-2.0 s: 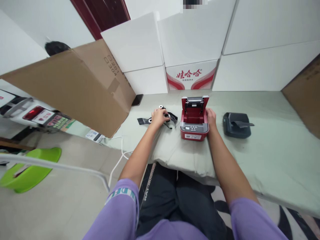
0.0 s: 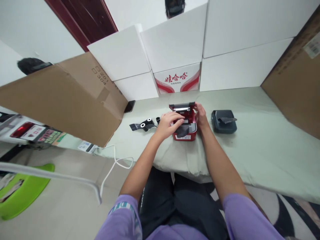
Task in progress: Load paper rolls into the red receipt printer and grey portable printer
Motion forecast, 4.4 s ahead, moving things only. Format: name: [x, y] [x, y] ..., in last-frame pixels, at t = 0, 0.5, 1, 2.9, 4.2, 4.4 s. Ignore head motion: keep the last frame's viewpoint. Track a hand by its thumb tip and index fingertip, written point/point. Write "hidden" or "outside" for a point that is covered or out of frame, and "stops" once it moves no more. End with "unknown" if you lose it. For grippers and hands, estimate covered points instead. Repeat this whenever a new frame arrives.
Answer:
red receipt printer: [185, 126] [183, 124] [184, 124] [205, 97] stops
grey portable printer: [223, 121] [223, 121] [223, 121] [184, 131] stops
left hand: [182, 118]/[184, 119] [176, 120]/[172, 110] [183, 138]/[173, 119] [184, 145]/[177, 124] stops
right hand: [196, 105]/[192, 106] [192, 115]/[190, 107] [196, 124]/[191, 124] [190, 123]/[187, 122] [192, 127]/[185, 118] [191, 126]/[186, 119]

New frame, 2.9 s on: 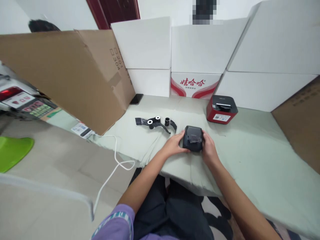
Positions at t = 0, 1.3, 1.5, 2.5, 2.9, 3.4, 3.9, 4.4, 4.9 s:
white paper roll with dark tail: hidden hidden hidden [196, 133] [197, 132] [197, 134] [193, 126] [188, 115] [179, 114]
left hand: [190, 153]/[187, 130] [191, 151]/[188, 131] [191, 152]/[188, 131] [191, 152]/[189, 132] [191, 152]/[190, 133] [191, 153]/[190, 133] [192, 153]/[191, 133] [192, 153]/[191, 133] [192, 152]/[191, 137]
right hand: [202, 133]/[197, 130] [203, 137]/[197, 126] [203, 135]/[198, 127] [196, 135]/[198, 132] [198, 134]/[198, 131] [196, 136]/[198, 134] unknown

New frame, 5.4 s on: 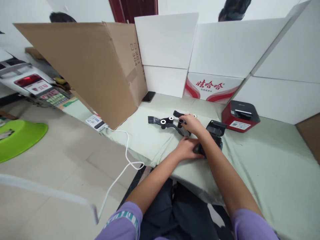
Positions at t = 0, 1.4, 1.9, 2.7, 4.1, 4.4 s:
grey portable printer: [213, 141] [211, 145] [211, 147] [209, 147] [256, 150] [256, 150]
small black paper roll: [181, 123] [213, 140] hidden hidden hidden hidden
left hand: [205, 158]/[204, 142] [205, 157]/[203, 138] [209, 143]/[210, 143] [210, 140]/[206, 133] [228, 119]/[227, 116] [235, 113]/[237, 111]
right hand: [182, 124]/[179, 120] [219, 132]/[225, 133] [223, 137]/[229, 134] [219, 142]/[220, 135] [275, 119]/[266, 122] [256, 110]/[250, 112]

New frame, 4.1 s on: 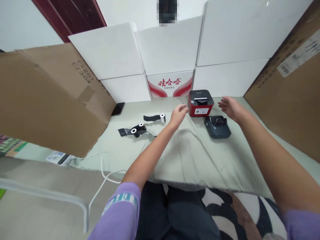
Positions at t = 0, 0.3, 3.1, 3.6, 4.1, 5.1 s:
red receipt printer: [201, 103] [200, 104] [183, 133] stops
white paper roll with dark tail: [163, 118] [163, 118] [163, 118] [162, 117] [157, 113] [181, 127]
left hand: [187, 109]/[187, 106] [194, 102]/[196, 99] [154, 126]/[153, 121] [162, 119]/[166, 115] [150, 111]/[153, 115] [184, 142]/[185, 139]
right hand: [222, 98]/[218, 101] [207, 94]/[204, 97] [192, 114]/[190, 117] unknown

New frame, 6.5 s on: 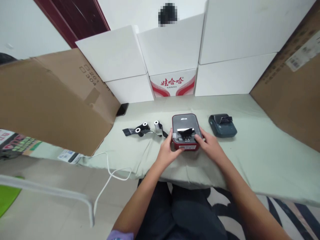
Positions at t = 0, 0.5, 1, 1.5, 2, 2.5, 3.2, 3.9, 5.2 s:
red receipt printer: [186, 131] [206, 98] [211, 100] stops
grey portable printer: [222, 126] [222, 126] [222, 126] [210, 129] [189, 136] [189, 136] [190, 136] stops
small black paper roll: hidden hidden hidden hidden hidden hidden hidden [191, 131] [186, 121]
left hand: [184, 148]/[172, 128] [203, 108]/[194, 92] unknown
right hand: [196, 133]/[193, 127] [213, 96]/[212, 98] [223, 98]/[221, 99] [221, 120]/[215, 120] [198, 125]/[194, 125] [201, 116]/[197, 118] [196, 130]/[188, 123] [196, 118]/[197, 120] [180, 120]/[178, 110]

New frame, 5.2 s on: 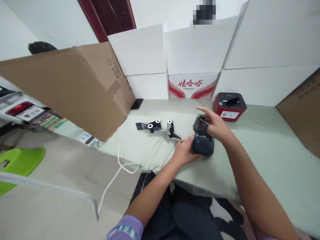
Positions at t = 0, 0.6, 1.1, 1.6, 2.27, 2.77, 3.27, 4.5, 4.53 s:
small black paper roll: [202, 125] [181, 118] stops
white paper roll with dark tail: [170, 125] [170, 125] [185, 118] [224, 123] [203, 133] [204, 137] hidden hidden hidden
right hand: [196, 123]/[195, 113] [175, 116]/[178, 113] [187, 118]/[186, 115] [226, 123]/[221, 124] [206, 135]/[205, 132] [211, 126]/[216, 129] [205, 135]/[206, 129] unknown

